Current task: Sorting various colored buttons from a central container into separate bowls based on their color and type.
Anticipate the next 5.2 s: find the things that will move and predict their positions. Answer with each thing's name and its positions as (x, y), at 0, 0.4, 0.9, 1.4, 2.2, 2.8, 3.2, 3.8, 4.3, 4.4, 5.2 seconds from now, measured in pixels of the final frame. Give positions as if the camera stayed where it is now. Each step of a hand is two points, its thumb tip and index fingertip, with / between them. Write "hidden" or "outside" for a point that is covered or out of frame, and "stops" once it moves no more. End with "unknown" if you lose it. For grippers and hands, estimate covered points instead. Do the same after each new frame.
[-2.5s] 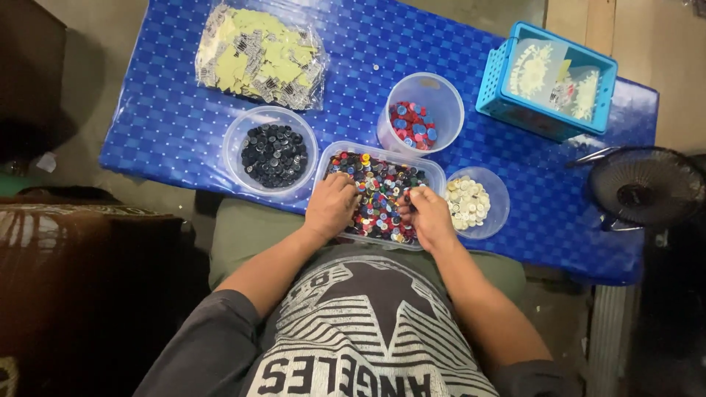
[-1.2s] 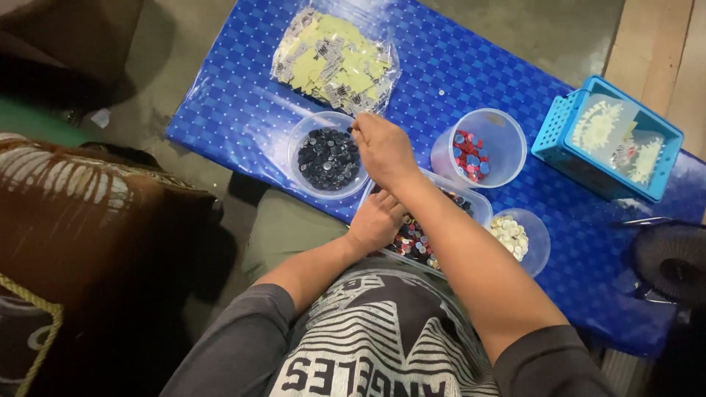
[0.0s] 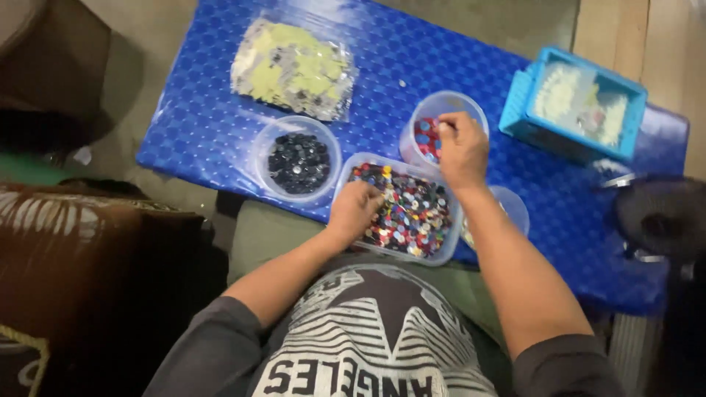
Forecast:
small red button: hidden (399, 187) (407, 178) (436, 169) hidden hidden hidden hidden hidden hidden hidden
cream button: hidden hidden hidden hidden hidden hidden hidden hidden (388, 198) (390, 197) (402, 178)
left hand: (383, 201)/(379, 198) (398, 186)/(399, 186) (411, 181)/(409, 180) (438, 169)/(435, 165) (456, 146)/(450, 148) (401, 202)/(395, 194) (365, 206)/(368, 190) (393, 200)/(389, 199) (386, 198)/(388, 194) (390, 198)/(390, 195) (406, 178)/(405, 183)
right hand: (443, 124)/(440, 122) (463, 172)/(465, 160) (418, 221)/(419, 212) stops

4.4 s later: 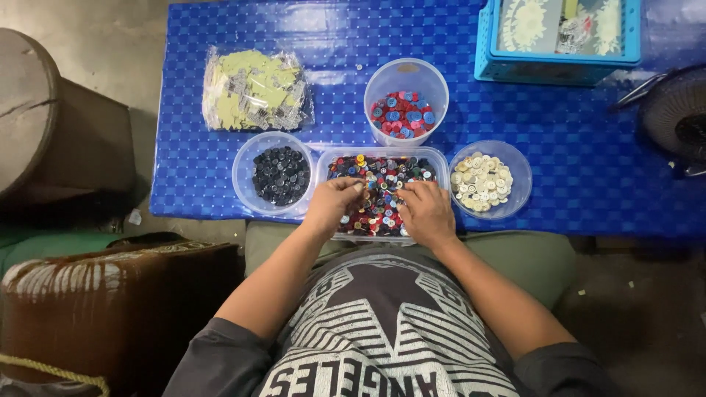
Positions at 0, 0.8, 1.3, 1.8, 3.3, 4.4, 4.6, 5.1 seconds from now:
cream button: (363, 185) (366, 163) (464, 158) (501, 157) hidden hidden hidden hidden
red button: hidden hidden hidden hidden hidden (412, 197) (414, 194) (261, 178)
left hand: (361, 186)/(365, 182) (368, 163)/(371, 167) (464, 161)/(463, 159) (495, 161)/(496, 157) (433, 186)/(437, 167) (360, 204)/(355, 204) stops
right hand: (400, 207)/(400, 194) (401, 205)/(400, 193) (406, 202)/(404, 193) (409, 208)/(411, 198) (395, 199)/(403, 198) (423, 194)/(414, 188) (421, 197)/(413, 192) (344, 164)/(345, 141)

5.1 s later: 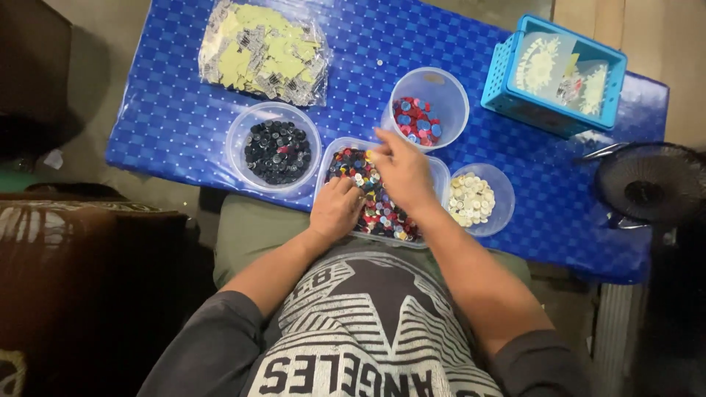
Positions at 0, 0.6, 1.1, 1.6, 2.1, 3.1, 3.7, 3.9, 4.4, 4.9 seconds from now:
white button: hidden hidden hidden hidden hidden hidden (403, 197) (403, 197) (419, 205) hidden
left hand: (364, 198)/(357, 198) (246, 159)/(237, 154) (253, 159)/(254, 161) (374, 123)/(370, 130) (264, 142)/(258, 135) (365, 140)/(356, 140) (362, 178)/(364, 173) (361, 192)/(364, 183) stops
right hand: (369, 153)/(374, 131) (405, 207)/(405, 200) (404, 207)/(404, 199) (403, 206)/(405, 198) (403, 206)/(405, 197) (403, 205)/(406, 197) (405, 198)/(407, 191) (402, 201)/(406, 196) (417, 200)/(421, 206) (503, 208)/(512, 203)

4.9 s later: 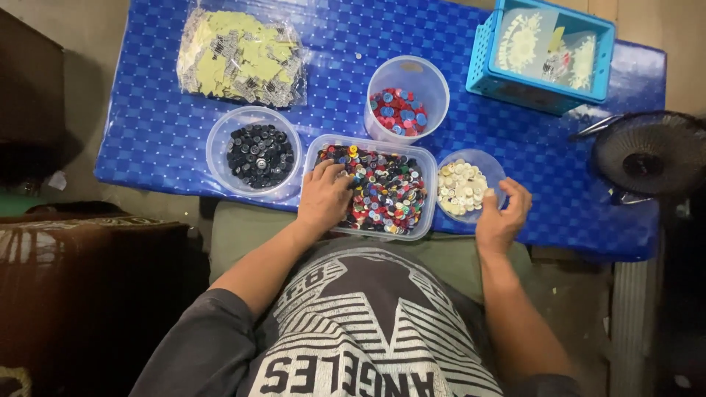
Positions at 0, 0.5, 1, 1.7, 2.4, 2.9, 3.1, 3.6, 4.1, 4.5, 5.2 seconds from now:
cream button: hidden hidden hidden hidden hidden hidden hidden hidden (347, 175) (358, 187) hidden
left hand: (351, 191)/(350, 181) (366, 175)/(361, 179) (362, 169)/(359, 166) (367, 118)/(366, 117) (341, 177)/(337, 173) (400, 163)/(400, 158) (345, 160)/(342, 156) (343, 175)/(340, 176) (350, 173)/(343, 174) (360, 189)/(355, 195) (337, 172)/(333, 173)
right hand: (491, 194)/(499, 188) (418, 195)/(418, 191) (400, 205)/(400, 201) (399, 203)/(403, 200) (397, 204)/(401, 198) (399, 200)/(402, 197) (398, 204)/(401, 197) (401, 203)/(403, 198) (385, 202)/(386, 196) (364, 193)/(361, 185) (487, 194)/(491, 185)

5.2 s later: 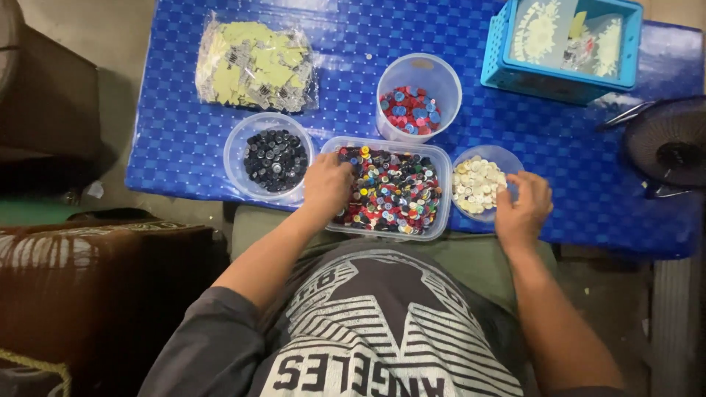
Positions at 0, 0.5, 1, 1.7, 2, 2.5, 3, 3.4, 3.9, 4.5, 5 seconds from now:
left hand: (349, 175)/(345, 176) (362, 179)/(356, 176) (366, 180)/(363, 187) (328, 183)/(323, 175) (340, 196)/(336, 199) (345, 196)/(340, 194) (378, 159)/(373, 156) (342, 173)/(338, 175) (351, 183)/(346, 185) (285, 142)/(285, 140) (339, 175)/(342, 175)
right hand: (504, 193)/(508, 183) (448, 188)/(446, 184) (369, 182)/(367, 175) (511, 187)/(514, 180) (453, 198)/(450, 195) (415, 204)/(414, 202) (408, 207)/(412, 205) stops

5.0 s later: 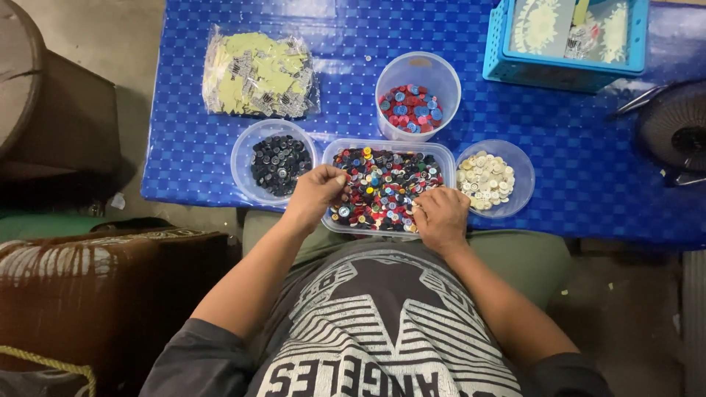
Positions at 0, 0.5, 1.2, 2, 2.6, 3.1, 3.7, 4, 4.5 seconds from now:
small pinkish red button: hidden hidden hidden hidden (412, 183) (429, 119) hidden hidden hidden
left hand: (342, 178)/(345, 178) (376, 120)/(379, 110) (350, 187)/(350, 183) (361, 198)/(358, 195) (360, 197)/(357, 196) (360, 198)/(355, 200) (360, 199)/(356, 201) (360, 198)/(358, 197) (355, 194)/(358, 190)
right hand: (417, 207)/(416, 203) (415, 205)/(419, 203) (413, 206)/(416, 198) (399, 192)/(402, 189) (417, 188)/(410, 183) (437, 124)/(429, 114) (397, 176)/(393, 176) (369, 158)/(361, 153) (392, 189)/(401, 189)

